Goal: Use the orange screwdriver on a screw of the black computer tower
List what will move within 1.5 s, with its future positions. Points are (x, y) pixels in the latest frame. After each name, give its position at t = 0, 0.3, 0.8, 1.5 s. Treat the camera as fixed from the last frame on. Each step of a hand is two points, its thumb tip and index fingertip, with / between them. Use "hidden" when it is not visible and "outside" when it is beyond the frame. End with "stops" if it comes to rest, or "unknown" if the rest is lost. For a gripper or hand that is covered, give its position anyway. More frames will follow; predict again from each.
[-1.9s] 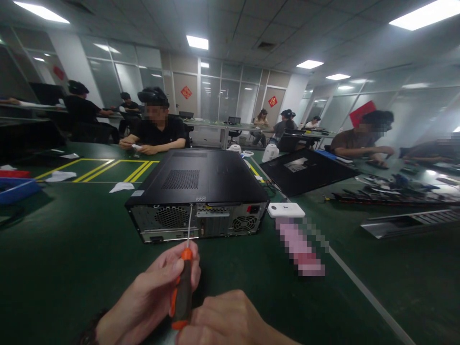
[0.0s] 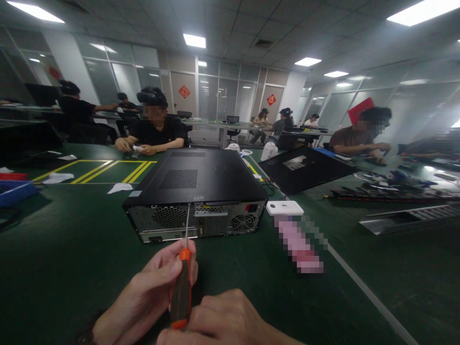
left hand: (183, 259)/(194, 251) (185, 259)/(198, 252) (188, 262)/(199, 251) (182, 268)/(196, 244)

